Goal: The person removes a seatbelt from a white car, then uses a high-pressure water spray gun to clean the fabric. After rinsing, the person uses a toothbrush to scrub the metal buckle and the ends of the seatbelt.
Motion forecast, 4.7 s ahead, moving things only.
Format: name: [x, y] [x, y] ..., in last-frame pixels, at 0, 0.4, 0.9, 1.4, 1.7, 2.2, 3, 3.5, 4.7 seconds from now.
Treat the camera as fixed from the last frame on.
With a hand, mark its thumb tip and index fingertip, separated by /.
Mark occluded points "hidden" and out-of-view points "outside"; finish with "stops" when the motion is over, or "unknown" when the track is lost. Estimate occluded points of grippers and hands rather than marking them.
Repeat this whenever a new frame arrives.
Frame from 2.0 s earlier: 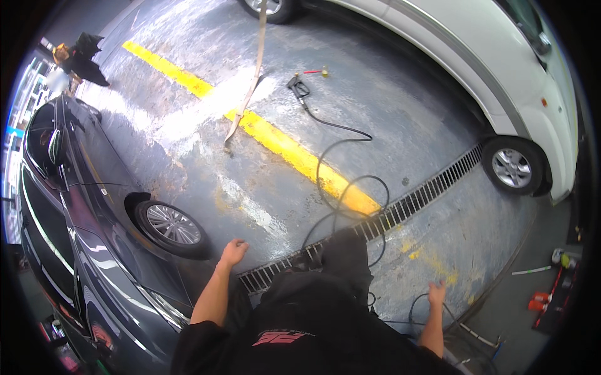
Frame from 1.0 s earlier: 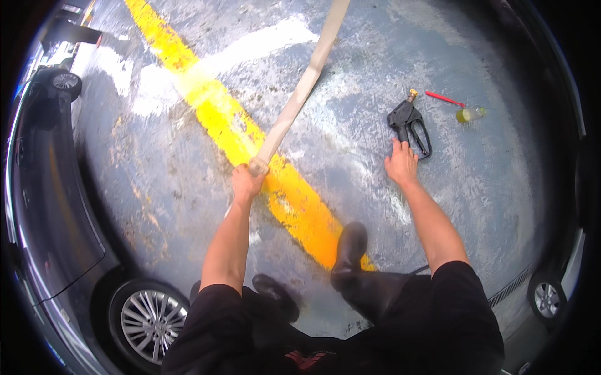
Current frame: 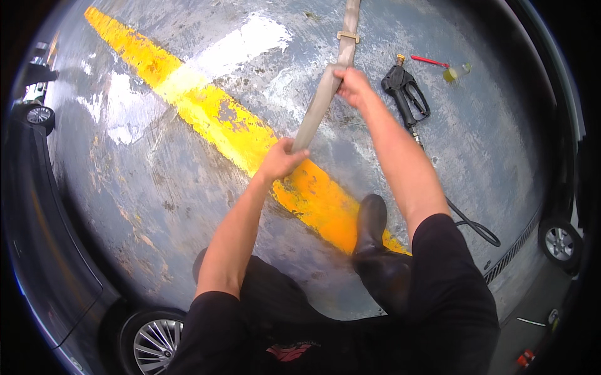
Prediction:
beige seatbelt: [325, 92] [333, 80] [310, 99] [310, 87] [320, 86] [324, 86] [321, 89] [319, 79] [303, 67]
black pressure spray gun with hose: [405, 90] [405, 90] [405, 90] [392, 84] [396, 93] [397, 162] [364, 181] [314, 190] [293, 185]
left hand: [300, 151]/[296, 151] [275, 145]/[271, 145] [261, 180]/[255, 164] [276, 149]/[274, 148] [280, 137]/[284, 138] [287, 137]/[296, 136] [267, 156]/[274, 157] [269, 153]/[276, 155] [270, 152]/[277, 153]
right hand: [331, 69]/[328, 68] [394, 127]/[404, 109] [355, 127]/[356, 106] [393, 109]/[401, 91] [397, 111]/[406, 94] [412, 181]/[409, 153] [389, 214]/[380, 165] [328, 229]/[352, 192] [307, 211]/[326, 179]

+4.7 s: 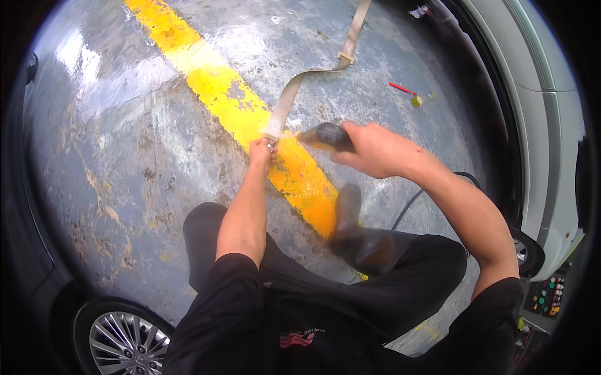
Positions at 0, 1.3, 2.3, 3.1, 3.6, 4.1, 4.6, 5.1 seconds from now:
beige seatbelt: [315, 71] [288, 65] [280, 69] [281, 68] [277, 68] [263, 75] [262, 74] [249, 77]
black pressure spray gun with hose: [331, 137] [341, 90] [321, 57] [336, 38] [324, 38] [314, 40] [311, 38] [327, 42]
left hand: [265, 138]/[270, 140] [261, 151]/[266, 154] [262, 153]/[267, 156] [257, 157]/[262, 162] [250, 162]/[252, 167] [225, 182]/[230, 186] [221, 191]/[222, 197] [221, 193]/[217, 194]
right hand: [339, 156]/[351, 139] [343, 110]/[355, 99] [322, 71]/[334, 64] [335, 56]/[346, 48] [325, 50]/[339, 49] [318, 52]/[331, 49] [315, 49]/[329, 45] [336, 57]/[341, 47]

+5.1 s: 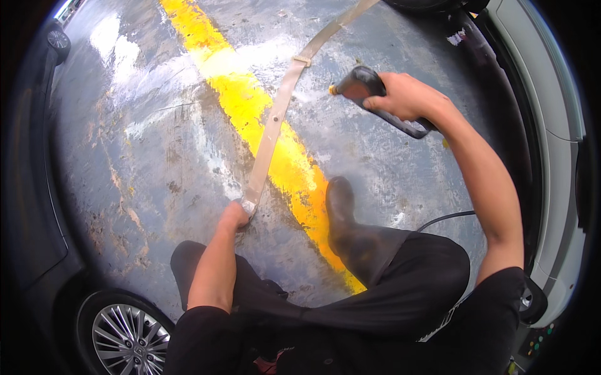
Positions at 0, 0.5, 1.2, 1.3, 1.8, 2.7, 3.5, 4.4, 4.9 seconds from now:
beige seatbelt: [282, 101] [286, 86] [295, 50] [297, 59] [287, 90] [356, 56] [291, 47] [352, 6] outside
black pressure spray gun with hose: [364, 87] [426, 75] [350, 55] [330, 46] [315, 60] [408, 60] [367, 53] [382, 72] [392, 68]
left hand: [242, 214]/[238, 213] [237, 200]/[233, 195] [295, 71]/[290, 62] [296, 77]/[294, 68] [270, 119]/[260, 115] [282, 122]/[276, 129] [226, 125]/[219, 134] [241, 124]/[234, 128] [175, 141]/[170, 141]
right hand: [372, 105]/[378, 91] [438, 91]/[435, 75] [360, 64]/[353, 56] [336, 55]/[332, 50] [320, 68]/[318, 60] [424, 86]/[416, 54] [388, 73]/[372, 43] [407, 106]/[393, 56] [415, 105]/[404, 51]

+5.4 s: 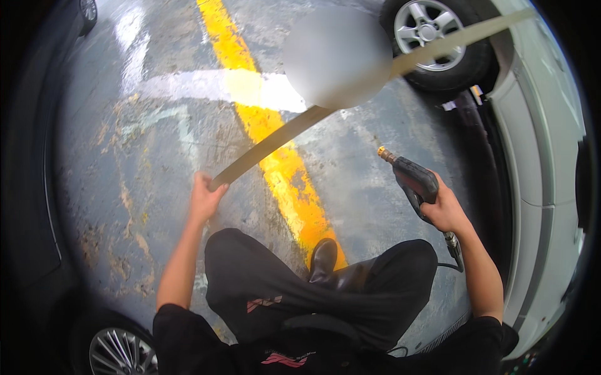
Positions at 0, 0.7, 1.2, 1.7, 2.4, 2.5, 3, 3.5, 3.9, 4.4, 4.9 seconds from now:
beige seatbelt: [286, 133] [315, 115] [351, 71] [267, 113] [273, 118] [275, 119] [286, 120] [284, 120] [297, 121] [318, 116] [341, 120]
black pressure spray gun with hose: [415, 180] [408, 199] [418, 219] [418, 243] [349, 307] [325, 300] [400, 237] [415, 234] [440, 192] [401, 184] [245, 189]
left hand: [225, 182]/[214, 188] [229, 173]/[228, 170] [201, 174]/[196, 189] [207, 158]/[207, 169] [232, 150]/[231, 159] [233, 153]/[232, 161] [244, 156]/[243, 164] [245, 158]/[242, 167] [246, 164]/[247, 168] [246, 173]/[246, 184] [233, 200]/[240, 205]
right hand: [429, 202]/[421, 171] [413, 229]/[417, 190] [417, 255]/[432, 210] [420, 276]/[431, 223] [349, 343]/[374, 309] [329, 334]/[353, 301] [384, 263]/[416, 235] [398, 257]/[427, 232] [434, 211]/[458, 184] [406, 207]/[413, 179] [252, 209]/[249, 191]

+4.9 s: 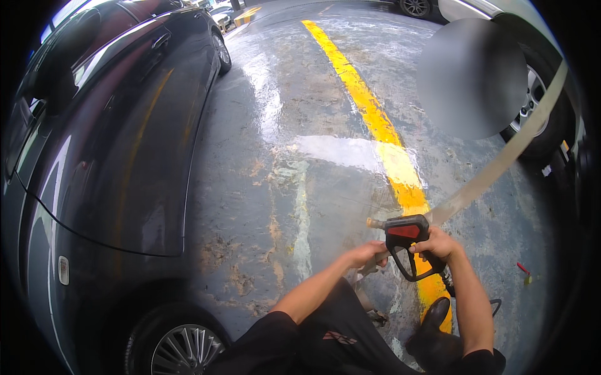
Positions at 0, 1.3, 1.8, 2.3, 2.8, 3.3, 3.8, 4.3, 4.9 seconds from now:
beige seatbelt: [474, 189] [491, 151] [496, 150] [499, 148] [504, 142] [502, 141] [507, 134] [507, 118] [499, 100]
black pressure spray gun with hose: [408, 236] [505, 268] [564, 259] hidden hidden hidden hidden hidden hidden
left hand: [388, 249]/[391, 254] [475, 166]/[462, 176] [480, 168]/[468, 179] [480, 170]/[470, 181] [481, 167]/[469, 179] [476, 166]/[464, 180] [471, 169]/[462, 181] [462, 168]/[452, 181] [444, 167]/[436, 178]
right hand: [412, 252]/[410, 239] [505, 296]/[508, 277] [552, 284]/[566, 271] unknown

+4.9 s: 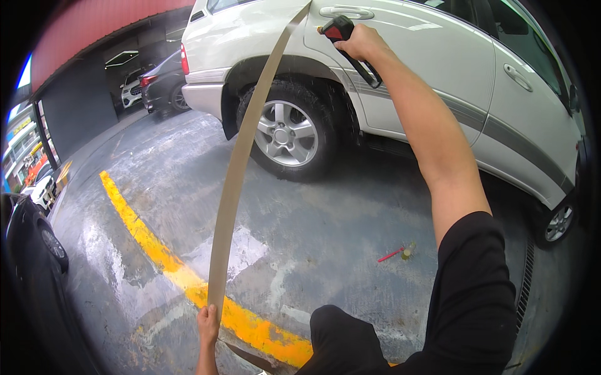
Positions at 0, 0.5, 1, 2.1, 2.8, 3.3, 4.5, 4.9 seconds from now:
beige seatbelt: [230, 197] [227, 198] [222, 209] [268, 234] [258, 247] [257, 255] [258, 242] [259, 243]
black pressure spray gun with hose: [340, 32] [348, 14] [319, 57] [425, 145] [334, 235] [289, 301] [303, 259] [311, 209]
left hand: [212, 305]/[215, 316] [205, 309]/[207, 320] [205, 292]/[209, 303] [255, 303]/[252, 310] [254, 296]/[251, 295] stops
right hand: [335, 45]/[353, 40] [343, 27]/[359, 24] [318, 76]/[335, 64] [421, 184]/[438, 158] [353, 275]/[370, 237] [312, 327]/[318, 307] [329, 286]/[336, 260] [330, 237]/[346, 209]

